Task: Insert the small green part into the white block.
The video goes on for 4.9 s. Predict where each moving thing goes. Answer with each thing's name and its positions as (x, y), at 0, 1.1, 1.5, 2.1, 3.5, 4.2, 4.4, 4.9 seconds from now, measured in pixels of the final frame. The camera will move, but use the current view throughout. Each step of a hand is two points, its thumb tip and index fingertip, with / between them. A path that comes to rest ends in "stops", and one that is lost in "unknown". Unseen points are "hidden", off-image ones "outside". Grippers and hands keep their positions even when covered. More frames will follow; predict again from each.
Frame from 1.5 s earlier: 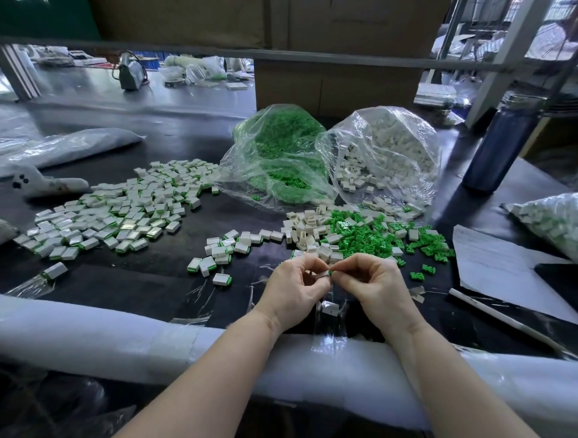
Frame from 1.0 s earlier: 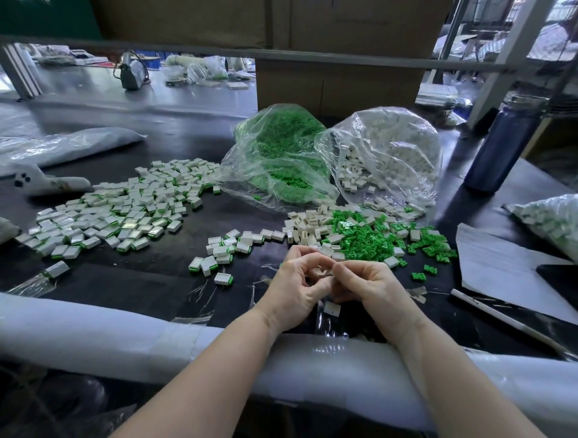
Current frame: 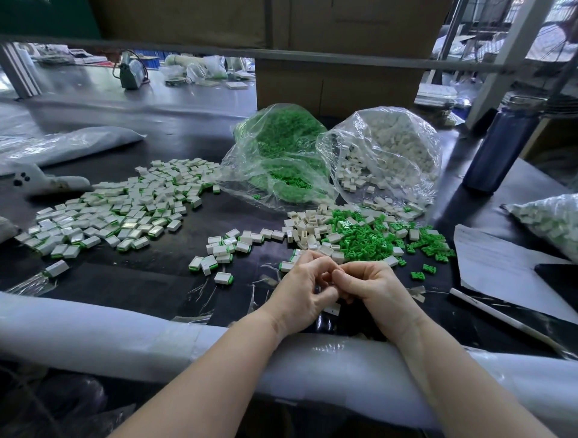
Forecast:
white block: hidden hidden (322, 271) hidden hidden hidden hidden (257, 261)
white block: hidden hidden hidden hidden hidden (345, 263) (349, 263) (331, 268)
left hand: (337, 285)/(345, 280) (336, 284)/(343, 281) (338, 272)/(335, 269) (282, 254)/(284, 234) (287, 256)/(295, 244) (264, 260)/(268, 245) (262, 261)/(256, 240) (335, 268)/(332, 254)
right hand: (327, 275)/(321, 281) (331, 272)/(321, 280) (332, 269)/(334, 269) (343, 261)/(346, 269) (340, 266)/(342, 258) (346, 264)/(348, 257) (350, 264)/(350, 257) (328, 275)/(332, 266)

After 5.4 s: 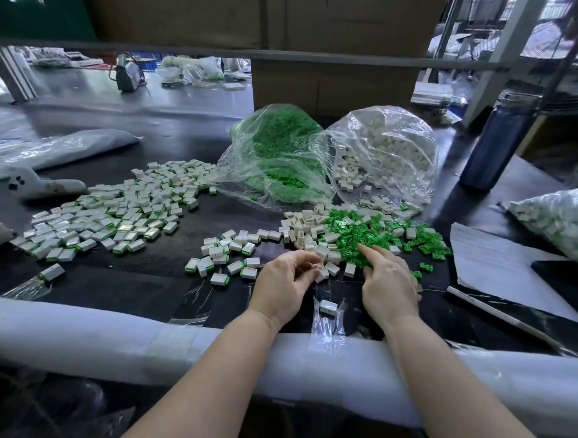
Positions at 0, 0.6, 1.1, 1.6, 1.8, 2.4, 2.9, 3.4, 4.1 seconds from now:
white block: hidden hidden hidden hidden (316, 262) (323, 273) (323, 274) (325, 269) (328, 261)
left hand: (319, 267)/(323, 255) (324, 272)/(326, 263) (319, 265)/(326, 259) (317, 265)/(326, 260) (320, 266)/(324, 256) (330, 277)/(331, 268) (328, 278)/(332, 273) (331, 288)/(334, 283) (330, 262)/(332, 259)
right hand: (372, 267)/(361, 239) (354, 267)/(352, 258) (352, 257)/(347, 253) (333, 267)/(333, 262) (332, 269)/(332, 257) (329, 270)/(332, 268) (329, 275)/(328, 272) (325, 286)/(331, 277) (333, 260)/(330, 257)

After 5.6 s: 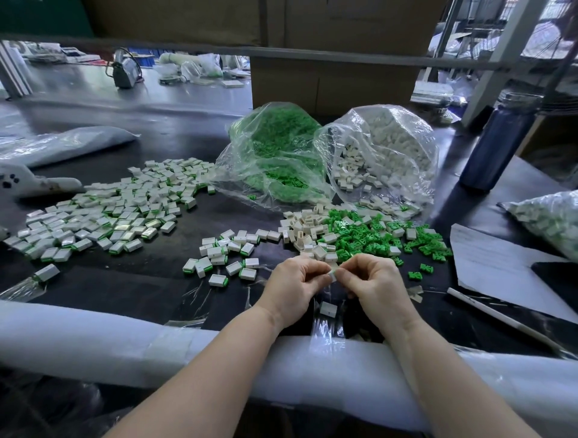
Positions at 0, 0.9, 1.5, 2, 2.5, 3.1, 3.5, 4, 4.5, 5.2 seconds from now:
white block: (330, 275) (323, 270) hidden hidden hidden hidden hidden hidden (326, 266) (276, 243)
small green part: (332, 272) hidden hidden hidden hidden hidden hidden hidden (331, 266) (280, 242)
left hand: (332, 273)/(333, 265) (340, 273)/(341, 267) (336, 275)/(342, 269) (338, 282)/(343, 275) (338, 283)/(344, 277) (336, 282)/(341, 277) (338, 284)/(342, 280) (341, 285)/(343, 279) (334, 269)/(336, 267) (277, 245)/(279, 236)
right hand: (330, 270)/(334, 278) (329, 259)/(315, 266) (326, 267)/(316, 266) (326, 269)/(319, 273) (327, 271)/(320, 275) (327, 270)/(319, 275) (327, 270)/(321, 278) (328, 270)/(321, 278) (333, 256)/(326, 258) (358, 254)/(359, 257)

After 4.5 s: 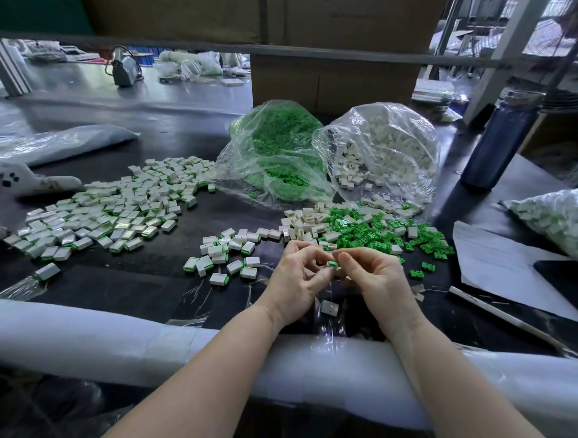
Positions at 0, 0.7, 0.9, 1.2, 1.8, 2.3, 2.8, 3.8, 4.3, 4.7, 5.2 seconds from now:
white block: (328, 265) (277, 242) (274, 247) (276, 252) (272, 249) stops
small green part: (332, 265) (281, 241) hidden hidden hidden hidden hidden hidden hidden hidden hidden
white block: hidden (308, 272) (308, 272) (308, 272) (310, 272) (314, 273) (319, 267) (326, 270) stops
small green part: hidden hidden hidden (365, 275) (361, 273) (354, 268) (347, 261) (338, 270) (333, 275) (334, 271) (336, 266)
left hand: (336, 267)/(338, 265) (278, 243)/(280, 235) (264, 249)/(268, 240) (276, 252)/(277, 240) (307, 259)/(297, 257) (319, 266)/(312, 263) (324, 272)/(329, 258) (325, 267)/(333, 265) (327, 273)/(335, 272) (327, 271)/(335, 271) (331, 267)/(334, 265)
right hand: (335, 254)/(328, 257) (360, 253)/(360, 255) (371, 255)/(370, 257) (375, 264)/(369, 261) (362, 273)/(358, 265) (363, 260)/(363, 262) (347, 256)/(346, 258) (330, 274)/(335, 266) (331, 284)/(334, 275) (328, 279)/(333, 273) (337, 262)/(334, 266)

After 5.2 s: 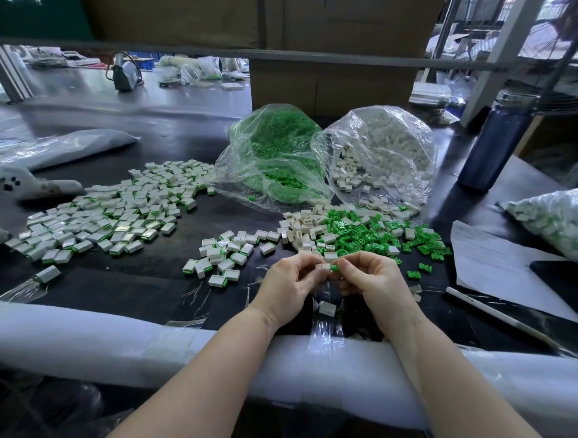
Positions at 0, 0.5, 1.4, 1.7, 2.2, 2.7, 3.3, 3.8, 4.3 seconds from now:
white block: (323, 267) (325, 272) (328, 270) (325, 271) (328, 275) (326, 279) (320, 274) hidden hidden
left hand: (328, 269)/(331, 267) (327, 270)/(328, 280) (331, 270)/(335, 269) (329, 277)/(326, 269) (326, 272)/(329, 269) (327, 277)/(329, 273) (323, 276)/(329, 274) (335, 277)/(338, 271) (332, 284)/(339, 279)
right hand: (334, 263)/(331, 267) (329, 274)/(329, 280) (331, 269)/(330, 264) (332, 268)/(331, 266) (330, 270)/(333, 275) (327, 276)/(330, 282) (324, 273)/(326, 277) (321, 266)/(313, 276) (322, 273)/(316, 282)

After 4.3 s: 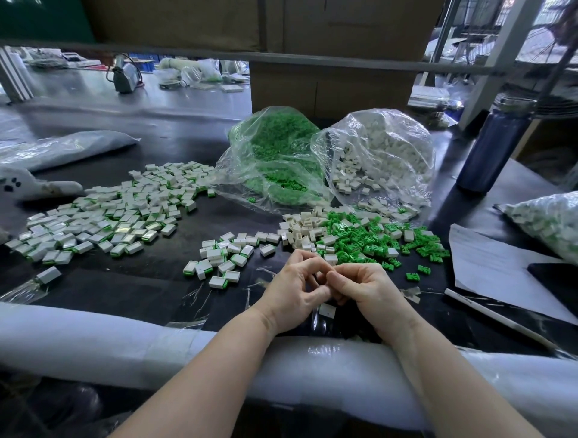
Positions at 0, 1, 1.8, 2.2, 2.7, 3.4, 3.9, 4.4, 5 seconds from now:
white block: hidden hidden hidden hidden hidden hidden (322, 271) (320, 268) (277, 262)
left hand: (332, 286)/(339, 280) (331, 287)/(339, 283) (330, 288)/(337, 285) (329, 286)/(336, 282) (330, 288)/(336, 283) (332, 288)/(337, 284) (330, 273)/(331, 270) (325, 271)/(326, 269) (274, 257)/(262, 246)
right hand: (322, 275)/(315, 283) (323, 275)/(314, 283) (322, 276)/(315, 284) (322, 272)/(315, 282) (323, 276)/(316, 284) (323, 275)/(316, 283) (334, 256)/(325, 263) (340, 257)/(339, 262) (386, 268)/(381, 260)

